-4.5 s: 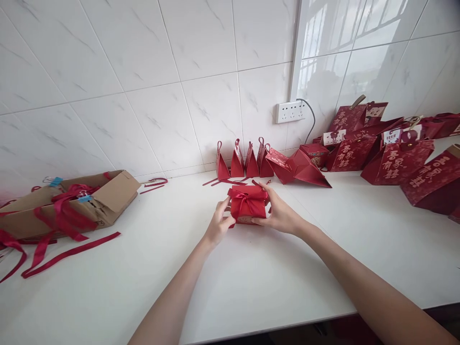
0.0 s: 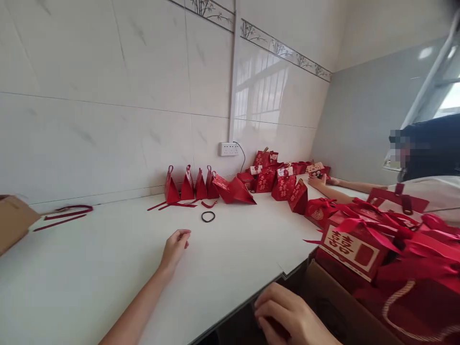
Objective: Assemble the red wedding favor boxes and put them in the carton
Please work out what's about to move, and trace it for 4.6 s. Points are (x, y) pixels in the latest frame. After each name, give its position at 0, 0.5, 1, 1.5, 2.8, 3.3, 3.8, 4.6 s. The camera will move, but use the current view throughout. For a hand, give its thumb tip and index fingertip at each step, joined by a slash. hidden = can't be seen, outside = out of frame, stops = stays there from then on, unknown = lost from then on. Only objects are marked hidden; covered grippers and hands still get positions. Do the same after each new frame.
red window favor box with white couple card: (241, 192) (241, 192) (243, 180) (181, 223) (181, 230) (187, 233) (191, 232) (194, 233)
left hand: (191, 232)/(191, 234) (190, 234)/(192, 236) (190, 233)/(191, 236) (147, 217)/(160, 215) (170, 212)/(169, 210) (195, 226)/(192, 223) (196, 223)/(193, 221) (195, 224)/(192, 227)

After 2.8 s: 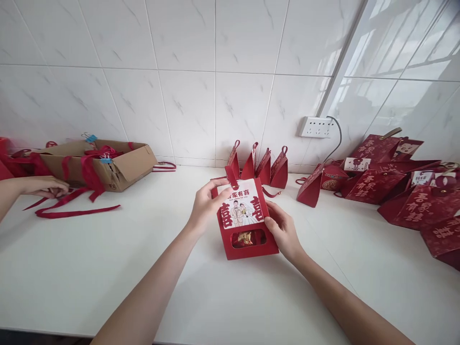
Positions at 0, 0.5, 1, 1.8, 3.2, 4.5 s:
red window favor box with white couple card: (245, 218) (255, 234) (257, 237) (259, 240) (277, 229) (262, 209)
left hand: (231, 186)/(229, 183) (257, 213)/(254, 208) (258, 211)/(255, 206) (258, 211)/(253, 213) (247, 203)/(261, 217) (249, 206)/(260, 213)
right hand: (262, 215)/(256, 202) (268, 214)/(267, 207) (269, 212)/(273, 208) (269, 210)/(280, 207) (283, 200)/(266, 208) (289, 191)/(270, 198)

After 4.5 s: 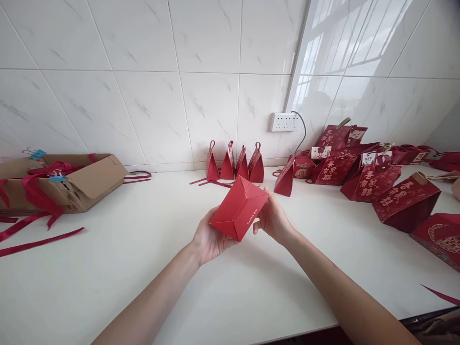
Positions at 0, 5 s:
left hand: (225, 207)/(238, 212) (233, 224)/(234, 234)

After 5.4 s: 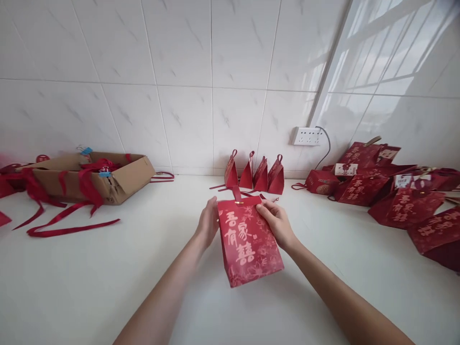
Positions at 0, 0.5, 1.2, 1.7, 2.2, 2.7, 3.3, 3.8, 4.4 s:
red floral favor box with gold characters: (248, 240) (248, 241) (252, 246) (252, 246) (253, 246) (254, 246) (253, 249) (250, 232) (259, 224)
left hand: (219, 196)/(228, 204) (242, 204)/(242, 210) (249, 213)/(250, 219) (247, 216)/(247, 217) (247, 217)/(247, 216) (249, 219)/(248, 222) (252, 220)/(246, 223) (226, 193)/(235, 203) (244, 205)/(242, 210)
right hand: (256, 201)/(254, 208) (255, 216)/(256, 212) (256, 216)/(258, 218) (259, 218)/(259, 218) (259, 218)/(261, 215) (259, 219)/(261, 216) (258, 221)/(263, 215) (263, 221)/(254, 224) (261, 224)/(252, 229)

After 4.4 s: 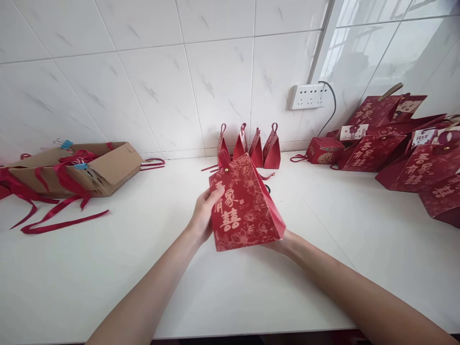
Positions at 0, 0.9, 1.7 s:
red floral favor box with gold characters: (244, 205) (250, 189) (251, 195)
left hand: (226, 186)/(227, 192) (229, 193)/(236, 182) (229, 190)/(243, 202)
right hand: (246, 206)/(238, 211) (257, 192)/(243, 197) (268, 190)/(258, 201)

